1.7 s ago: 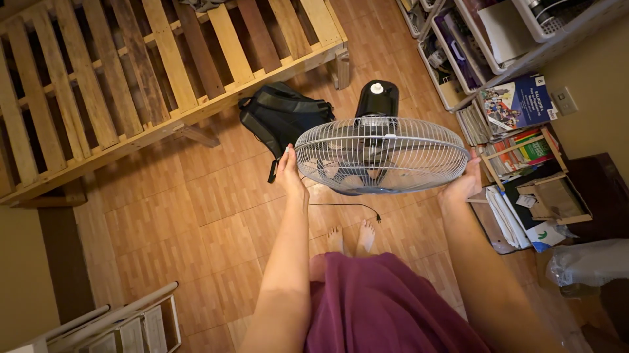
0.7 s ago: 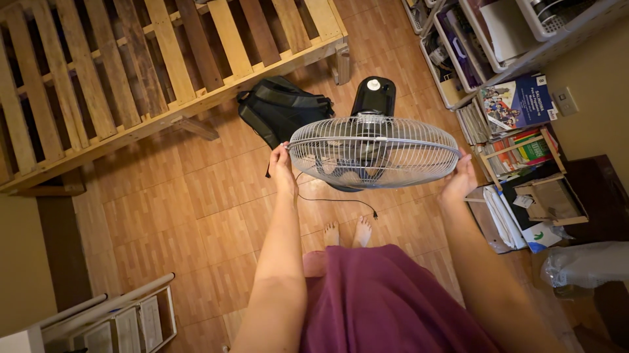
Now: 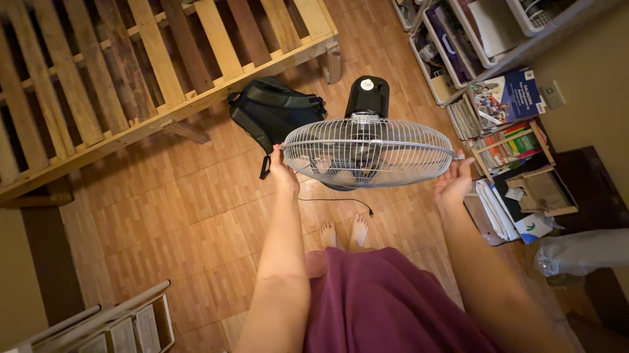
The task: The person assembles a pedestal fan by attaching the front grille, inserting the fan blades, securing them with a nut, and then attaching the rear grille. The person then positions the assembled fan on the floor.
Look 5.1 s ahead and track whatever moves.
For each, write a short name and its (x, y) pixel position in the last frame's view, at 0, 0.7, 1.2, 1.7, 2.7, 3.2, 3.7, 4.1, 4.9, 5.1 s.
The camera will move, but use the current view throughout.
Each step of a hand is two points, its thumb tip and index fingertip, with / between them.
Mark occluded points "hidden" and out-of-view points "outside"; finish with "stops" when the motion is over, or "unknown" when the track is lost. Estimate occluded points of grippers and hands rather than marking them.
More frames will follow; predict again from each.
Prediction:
pedestal fan with wire grille: (367, 150) (373, 151) (383, 149) (393, 152) (388, 154) (383, 149) (388, 153) (381, 159) (391, 169) (391, 170)
left hand: (274, 147)/(285, 144) (281, 145)/(287, 143) (435, 171)/(434, 135) (446, 182)/(465, 148) (428, 152)/(422, 126) (299, 175)/(299, 169) (400, 216)/(405, 207) (432, 227)/(440, 216) (480, 196)/(528, 175) (485, 195)/(535, 184)
right hand: (470, 159)/(460, 150) (477, 160)/(465, 156) (476, 159)/(458, 155) (482, 162)/(461, 160) (486, 158)/(458, 148) (464, 170)/(446, 163) (445, 174)/(430, 168) (449, 177)/(434, 170) (438, 169)/(422, 164) (438, 168)/(422, 163)

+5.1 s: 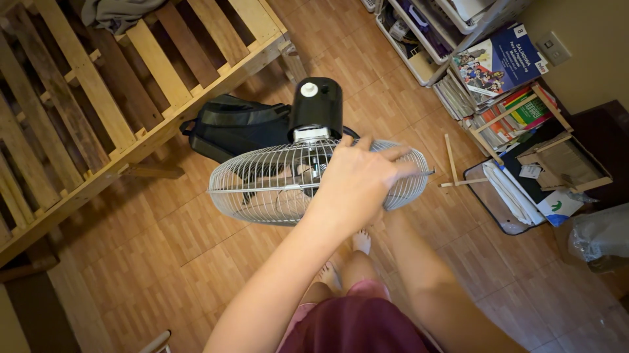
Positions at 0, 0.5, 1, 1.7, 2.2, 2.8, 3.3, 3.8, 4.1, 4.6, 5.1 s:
pedestal fan with wire grille: (316, 175) (316, 174) (309, 173) (353, 135) (367, 129) (375, 136) (369, 141) (328, 138) (320, 139) (303, 150) (303, 154)
left hand: (377, 194)/(422, 172) (370, 197)/(409, 171) (371, 193)/(397, 163) (219, 174)/(215, 164) (283, 176)/(288, 169) (276, 177)/(286, 166) (277, 178)/(285, 166) (268, 179)/(278, 168) (248, 171)/(260, 163) (235, 167)/(225, 171) (235, 175)/(209, 170)
right hand: (382, 157)/(366, 154) (385, 157)/(368, 156) (388, 161)/(371, 159) (375, 163)/(361, 162) (360, 165)/(344, 159) (395, 157)/(379, 148) (396, 161)/(376, 152) (384, 160)/(370, 150) (388, 155)/(377, 144) (381, 150)/(369, 141) (375, 148)/(382, 132)

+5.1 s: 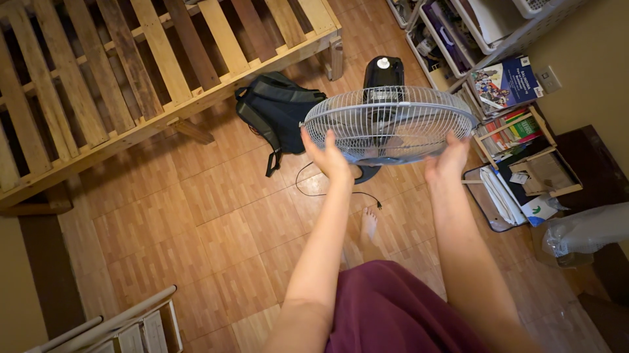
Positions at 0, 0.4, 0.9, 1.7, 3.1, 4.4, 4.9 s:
pedestal fan with wire grille: (387, 124) (395, 122) (400, 120) (426, 103) (384, 161) outside outside
left hand: (330, 129)/(301, 123) (398, 137)/(399, 93) (401, 135)/(400, 92) (430, 88)/(413, 78) (397, 164)/(375, 163) outside outside
right hand: (453, 129)/(455, 119) (408, 116)/(416, 86) (419, 117)/(428, 86) (426, 74)/(418, 81) (354, 117)/(346, 133) (10, 323)/(10, 339) outside

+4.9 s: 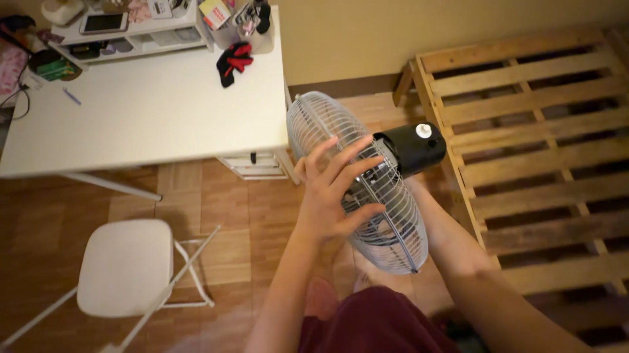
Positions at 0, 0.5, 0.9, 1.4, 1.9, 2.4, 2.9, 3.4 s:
pedestal fan with wire grille: (366, 178) (366, 102) (371, 88) (376, 73) (391, 38) (376, 44) stops
left hand: (386, 208)/(376, 160) (388, 92)/(366, 63) (408, 68)/(385, 45) (438, 34)/(416, 22) (424, 33)/(416, 22) (325, 56)/(334, 52) (285, 119)/(311, 121) (292, 113)/(319, 117)
right hand: (385, 148)/(372, 145) (384, 85)/(373, 83) (377, 68)/(366, 69) (382, 75)/(373, 80) (445, 46)/(437, 47) (490, 90)/(467, 86) (465, 190)/(439, 168) (460, 174)/(436, 153)

